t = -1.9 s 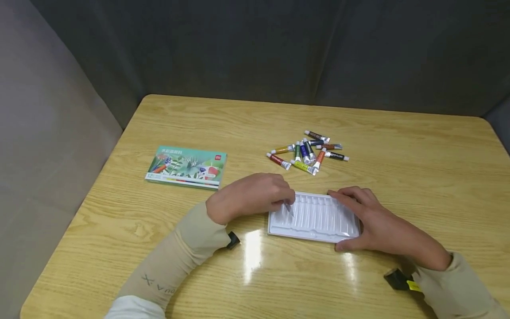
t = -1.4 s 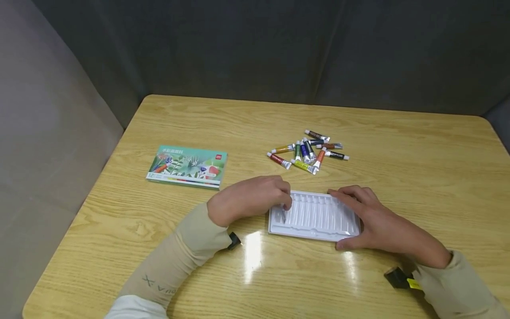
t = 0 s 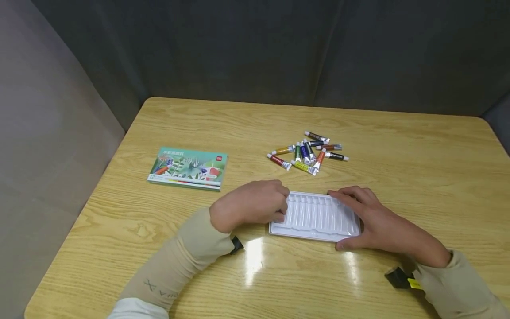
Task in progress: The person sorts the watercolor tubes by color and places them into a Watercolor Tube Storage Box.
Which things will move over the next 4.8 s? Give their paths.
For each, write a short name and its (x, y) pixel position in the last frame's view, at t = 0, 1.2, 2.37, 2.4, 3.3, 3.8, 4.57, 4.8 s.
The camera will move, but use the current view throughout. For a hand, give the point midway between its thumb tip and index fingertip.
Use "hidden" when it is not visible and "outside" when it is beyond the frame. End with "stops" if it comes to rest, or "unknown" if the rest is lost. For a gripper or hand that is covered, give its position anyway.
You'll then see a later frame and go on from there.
lemon yellow paint tube: (303, 167) (303, 167) (303, 167) (303, 167) (305, 168) (304, 175) (302, 181) (304, 187)
left hand: (288, 216) (285, 214) (310, 172) (310, 171) (311, 172) (310, 176) (309, 182) (308, 186)

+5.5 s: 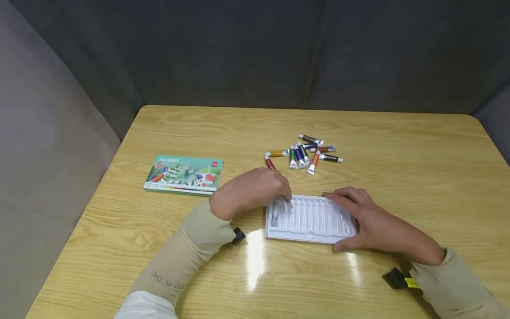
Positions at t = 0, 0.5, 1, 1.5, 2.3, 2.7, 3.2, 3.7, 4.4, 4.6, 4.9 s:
lemon yellow paint tube: (287, 201) (289, 202) (286, 207) (284, 216) (281, 219) (281, 219) (282, 220) (281, 221) (281, 217) (281, 214) (281, 213)
left hand: (292, 198) (294, 198) (293, 205) (292, 214) (290, 212) (289, 210) (288, 211) (288, 216) (289, 219) (288, 219) (296, 210)

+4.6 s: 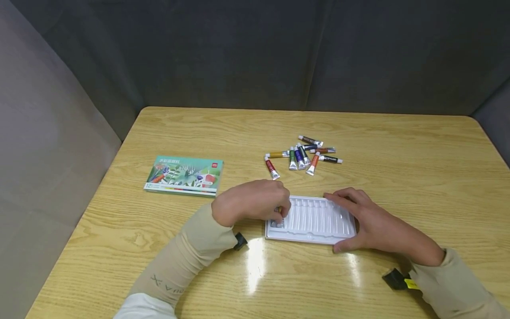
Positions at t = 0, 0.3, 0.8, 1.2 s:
left hand: (288, 220) (296, 211) (290, 169) (285, 147)

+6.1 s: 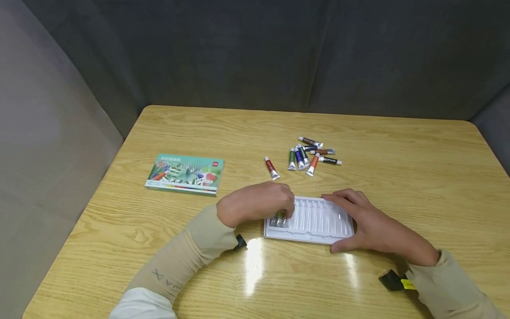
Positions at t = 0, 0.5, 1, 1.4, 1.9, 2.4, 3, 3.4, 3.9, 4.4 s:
left hand: (292, 211) (291, 211) (291, 210) (290, 211) (291, 212) (293, 213) (295, 213) (297, 206) (304, 193) (311, 178)

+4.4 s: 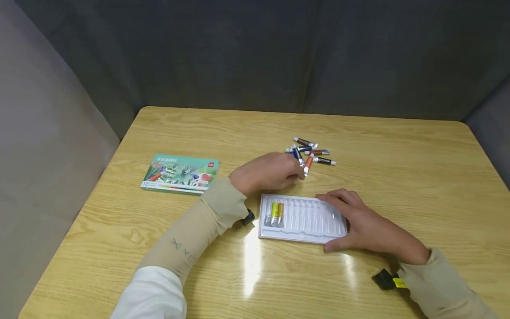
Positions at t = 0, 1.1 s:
left hand: (305, 179) (318, 168)

